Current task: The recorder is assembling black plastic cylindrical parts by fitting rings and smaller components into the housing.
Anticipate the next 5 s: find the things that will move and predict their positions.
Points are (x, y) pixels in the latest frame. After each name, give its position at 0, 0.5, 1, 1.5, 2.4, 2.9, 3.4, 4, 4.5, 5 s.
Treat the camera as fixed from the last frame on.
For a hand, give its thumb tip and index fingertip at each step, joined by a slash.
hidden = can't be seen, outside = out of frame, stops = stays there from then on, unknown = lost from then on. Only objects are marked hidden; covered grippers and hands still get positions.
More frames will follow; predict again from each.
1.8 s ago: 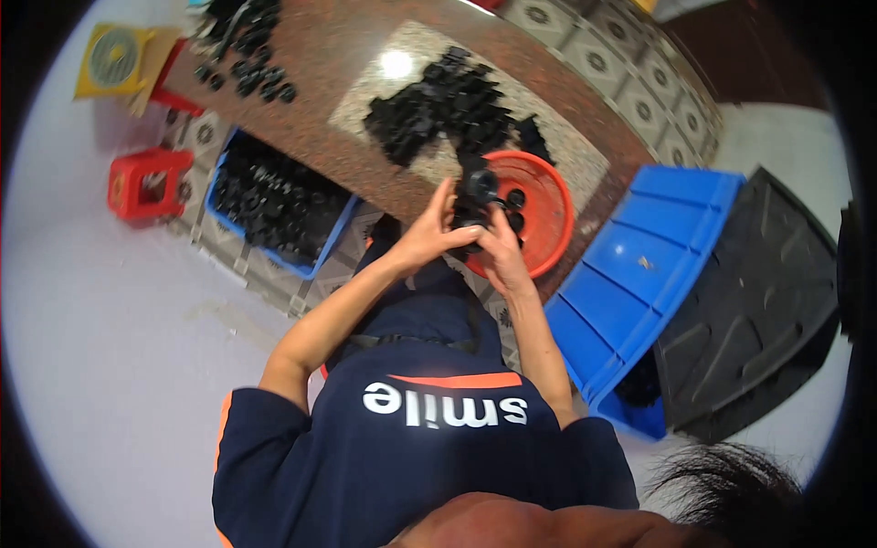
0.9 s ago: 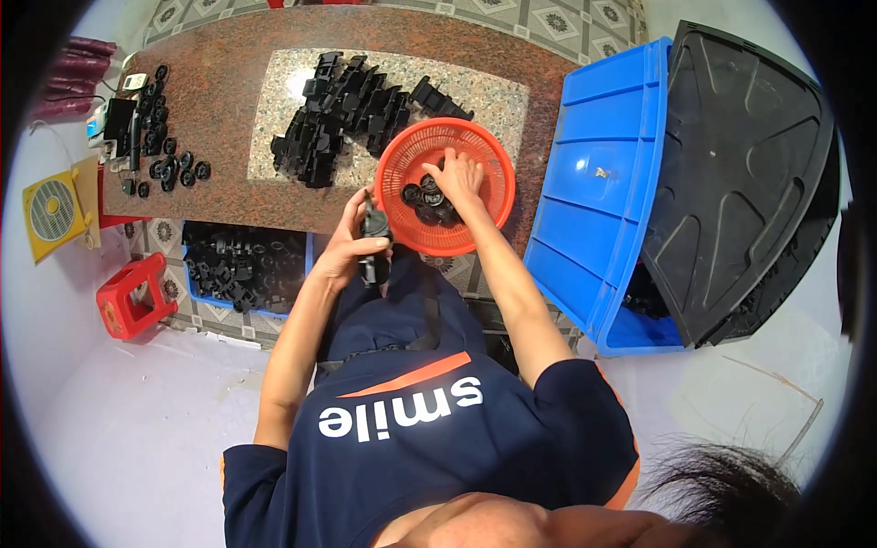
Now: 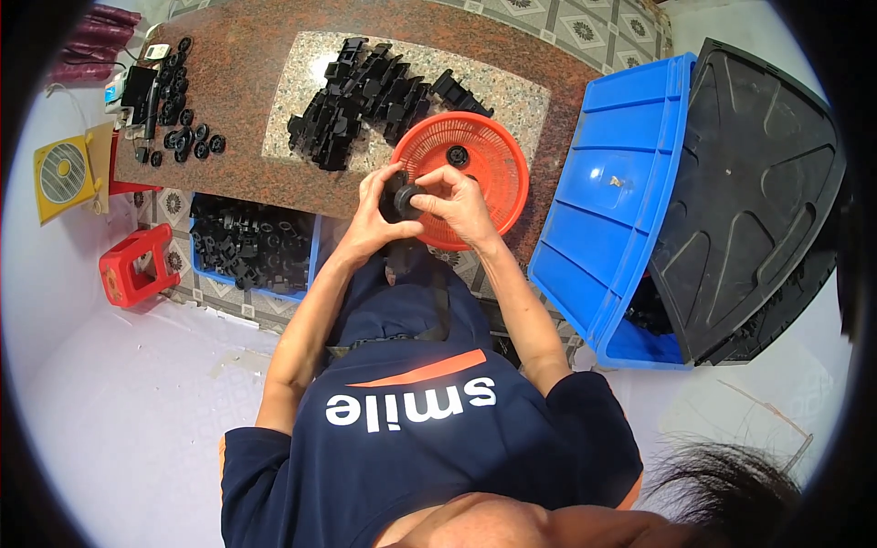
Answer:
black plastic chassis: (395, 212) (388, 254) (380, 202) (383, 194) (331, 233) hidden hidden hidden hidden hidden
black plastic chassis: hidden hidden hidden hidden hidden hidden (353, 160) (372, 201) (403, 204) (391, 241)
black plastic wheel: (408, 201) (393, 228) (371, 172) (378, 166) (322, 230) hidden hidden hidden hidden hidden
black plastic wheel: (458, 156) (458, 156) (454, 158) (399, 207) hidden hidden hidden hidden hidden hidden
black plastic wheel: hidden hidden hidden hidden hidden hidden hidden (467, 180) (429, 189) (405, 216)
left hand: (423, 225)/(400, 166) (408, 235)/(404, 199) (380, 170)/(361, 153) (389, 163)/(369, 144) (336, 237)/(310, 237) (260, 232)/(239, 250) (333, 152)/(323, 131) (387, 189)/(369, 151) (426, 213)/(397, 147) (417, 231)/(404, 179)
right hand: (415, 200)/(418, 184) (412, 216)/(399, 196) (456, 156)/(457, 153) (410, 204)/(403, 197) (365, 249)/(362, 236) (370, 190)/(375, 172) (352, 157)/(365, 142) (463, 187)/(471, 167) (437, 184)/(437, 169) (411, 218)/(408, 170)

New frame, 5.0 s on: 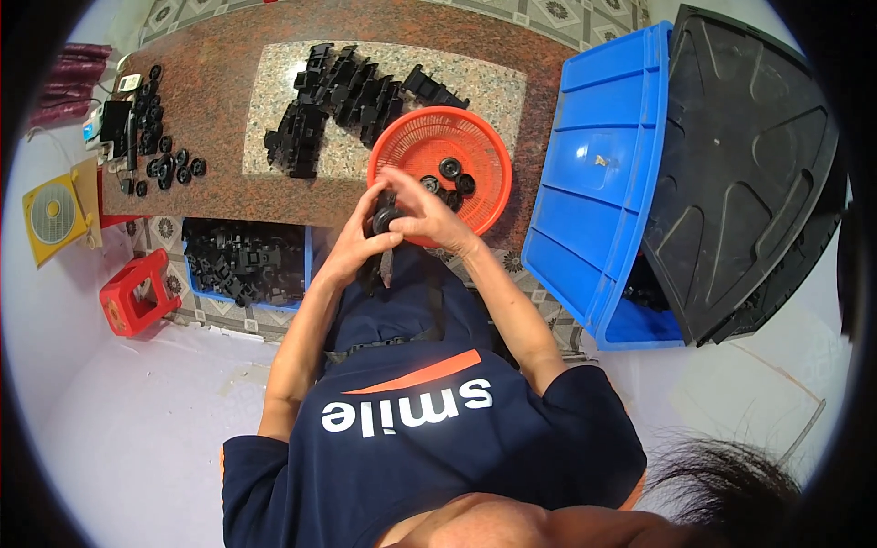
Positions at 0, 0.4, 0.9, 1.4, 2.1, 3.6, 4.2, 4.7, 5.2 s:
black plastic chassis: (375, 247) (375, 260) (358, 202) (359, 196) (360, 198) hidden hidden hidden hidden
black plastic chassis: hidden hidden hidden hidden hidden (343, 248) (370, 225) (369, 223) (372, 261)
black plastic wheel: (386, 221) (380, 237) (345, 172) (355, 169) (368, 176) hidden hidden hidden hidden
black plastic wheel: (449, 169) (449, 169) (446, 168) (375, 216) hidden hidden hidden hidden hidden
black plastic wheel: hidden hidden hidden hidden hidden hidden (412, 176) (375, 200) (371, 234)
left hand: (400, 234)/(383, 182) (398, 244)/(388, 202) (352, 167)/(331, 154) (365, 165)/(333, 148) (381, 214)/(323, 147) (336, 232)/(357, 201) (392, 232)/(355, 178) (400, 236)/(353, 172) (384, 242)/(357, 191)
right hand: (392, 222)/(386, 173) (392, 229)/(375, 204) (443, 172)/(443, 157) (377, 212)/(379, 193) (388, 213)/(365, 192) (404, 189)/(408, 174) (420, 173)/(415, 158) (390, 199)/(388, 183) (385, 236)/(367, 199)

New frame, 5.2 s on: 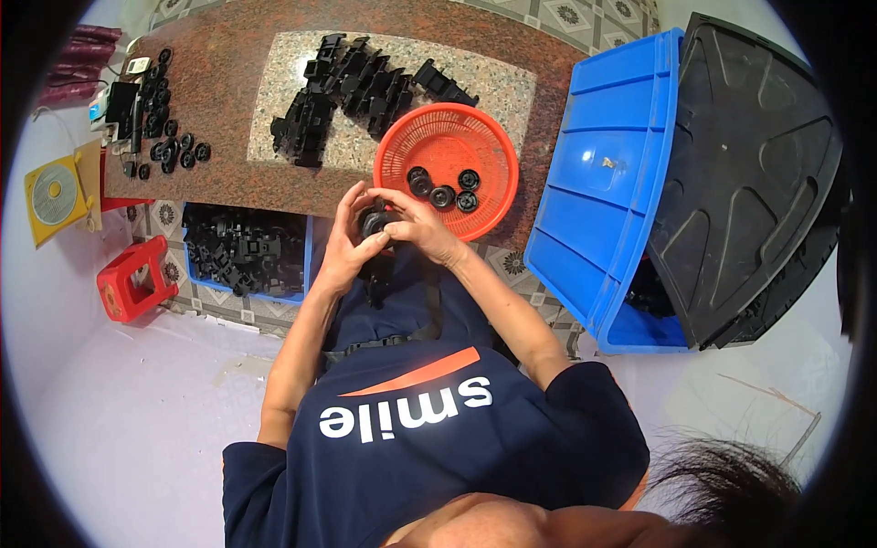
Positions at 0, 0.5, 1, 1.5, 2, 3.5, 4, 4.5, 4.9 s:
black plastic chassis: (375, 252) (361, 215) (361, 192) (371, 189) (303, 236) hidden hidden hidden hidden
black plastic chassis: hidden hidden hidden hidden hidden (330, 193) (364, 172) (367, 179) (373, 220)
black plastic wheel: (375, 225) (345, 184) (358, 165) (374, 163) (292, 227) hidden hidden hidden hidden
black plastic wheel: (418, 177) (418, 179) (382, 209) (343, 232) (318, 246) hidden hidden hidden hidden
black plastic wheel: hidden hidden (421, 164) (421, 164) (421, 164) (424, 165) (421, 165) (386, 166) (381, 206)
left hand: (388, 233)/(363, 181) (345, 182)/(334, 173) (362, 162)/(328, 148) (377, 199)/(344, 169) (306, 239)/(293, 239) (298, 198)/(329, 171) (378, 191)/(356, 157) (381, 207)/(358, 154) (386, 224)/(375, 186)
right hand: (390, 226)/(374, 189) (418, 192)/(422, 174) (390, 204)/(389, 195) (380, 206)/(373, 183) (352, 244)/(350, 220) (417, 178)/(429, 148) (428, 159)/(428, 145) (391, 172)/(399, 149) (385, 207)/(372, 176)

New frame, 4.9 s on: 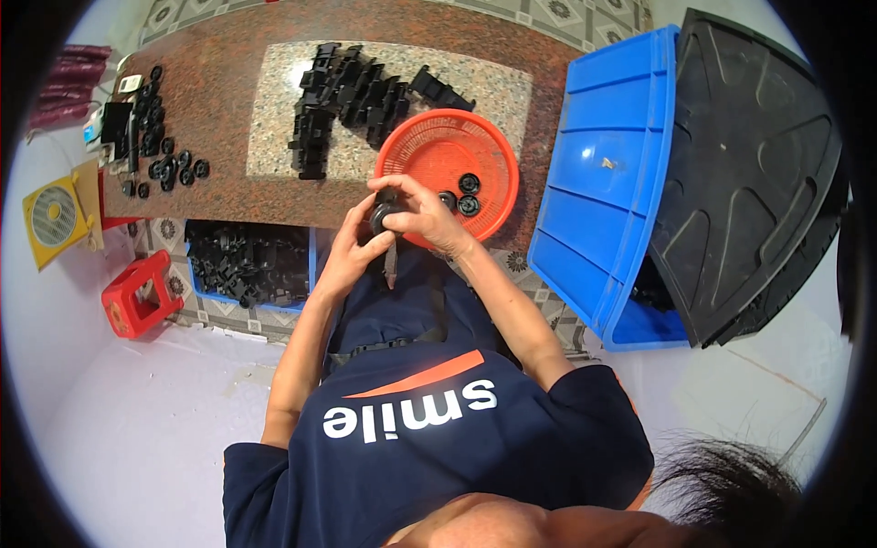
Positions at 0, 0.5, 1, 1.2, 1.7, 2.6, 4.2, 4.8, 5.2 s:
black plastic chassis: (378, 233) (384, 251) (363, 198) (369, 188) (369, 188) (386, 206) hidden hidden hidden
black plastic chassis: hidden hidden hidden hidden hidden hidden (397, 222) (397, 224) (395, 261)
black plastic wheel: (385, 219) (386, 236) (350, 165) (354, 156) (365, 160) (364, 212) hidden hidden hidden
black plastic wheel: (469, 184) (469, 184) (471, 174) (422, 181) (386, 206) hidden hidden hidden hidden
black plastic wheel: hidden hidden hidden hidden hidden hidden (414, 200) (411, 204) (400, 239)
left hand: (391, 236)/(378, 198) (393, 243)/(386, 211) (352, 169)/(358, 167) (356, 159)/(356, 154) (367, 165)/(355, 154) (286, 199)/(364, 165) (398, 212)/(381, 173) (408, 217)/(384, 172) (410, 251)/(394, 199)
right hand: (390, 220)/(375, 188) (398, 226)/(389, 202) (461, 179)/(472, 167) (430, 182)/(426, 165) (393, 206)/(390, 191) (406, 252)/(400, 190) (420, 200)/(424, 182) (416, 204)/(421, 185) (411, 241)/(398, 196)

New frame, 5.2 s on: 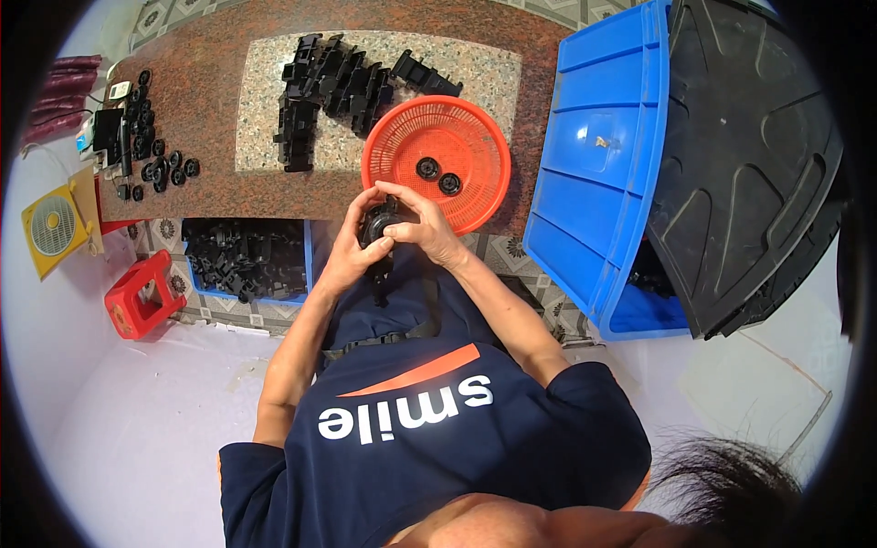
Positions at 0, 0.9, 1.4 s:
black plastic chassis: (378, 251) (355, 187) (356, 183)
black plastic wheel: (382, 227) (341, 158) (349, 156)
black plastic wheel: (429, 169) (373, 197) (371, 201)
left hand: (392, 240)/(376, 188) (341, 161)/(322, 155) (347, 159)/(316, 150)
right hand: (392, 229)/(379, 184) (384, 193)/(379, 177) (382, 196)/(379, 180)

